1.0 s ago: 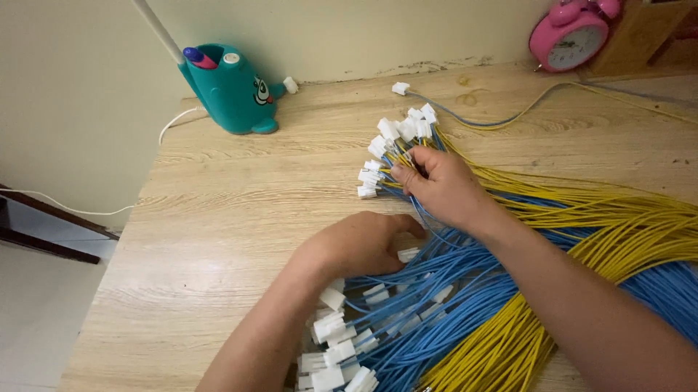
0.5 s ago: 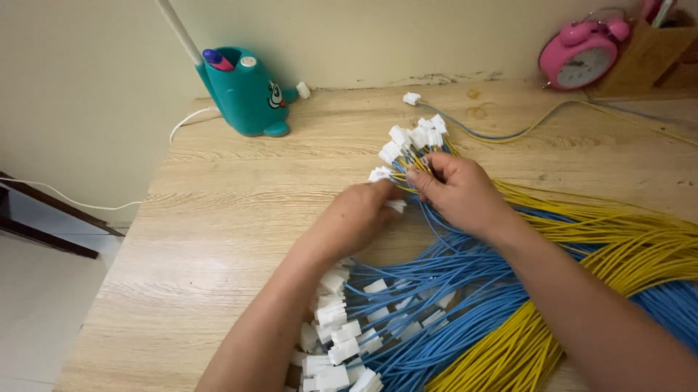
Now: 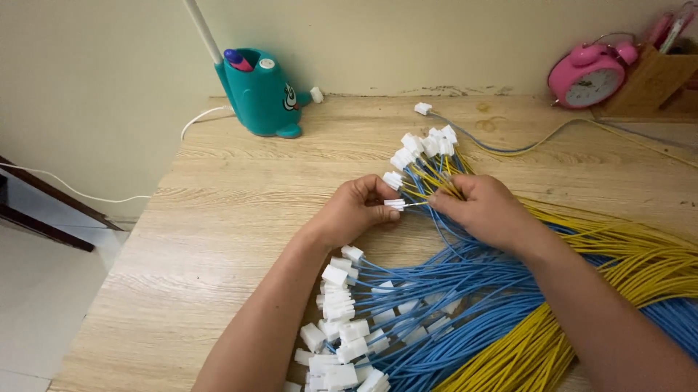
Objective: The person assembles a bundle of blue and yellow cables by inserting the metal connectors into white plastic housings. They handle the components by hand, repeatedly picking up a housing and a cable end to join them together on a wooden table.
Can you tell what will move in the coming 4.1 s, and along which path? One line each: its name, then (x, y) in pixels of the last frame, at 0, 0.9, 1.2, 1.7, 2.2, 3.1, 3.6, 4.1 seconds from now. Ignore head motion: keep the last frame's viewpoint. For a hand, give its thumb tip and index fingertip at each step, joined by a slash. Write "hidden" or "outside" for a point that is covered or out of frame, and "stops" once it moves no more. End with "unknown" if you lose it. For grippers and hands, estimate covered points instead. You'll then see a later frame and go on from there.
small bunch of yellow cables with metal tips: (445, 191) (453, 192) (450, 196) (441, 202) (433, 202) (435, 200) (441, 212) (456, 234)
bundle of blue cables with white housings: (453, 305) (453, 305) (453, 305) (453, 305) (453, 305) (453, 305) (445, 320) (448, 340)
left hand: (402, 218)/(397, 200) (405, 217)/(400, 201) (405, 216)/(400, 200) (407, 215)/(400, 198) (411, 218)/(407, 205) (431, 247)/(422, 248) (441, 332)/(402, 280) (424, 319)/(397, 288)
right hand: (432, 199)/(441, 213) (441, 202)/(453, 213) (434, 208)/(440, 214) (428, 213)/(442, 223) (424, 205)/(435, 219) (428, 208)/(433, 211) (420, 223)/(425, 220) (438, 271)/(429, 239)

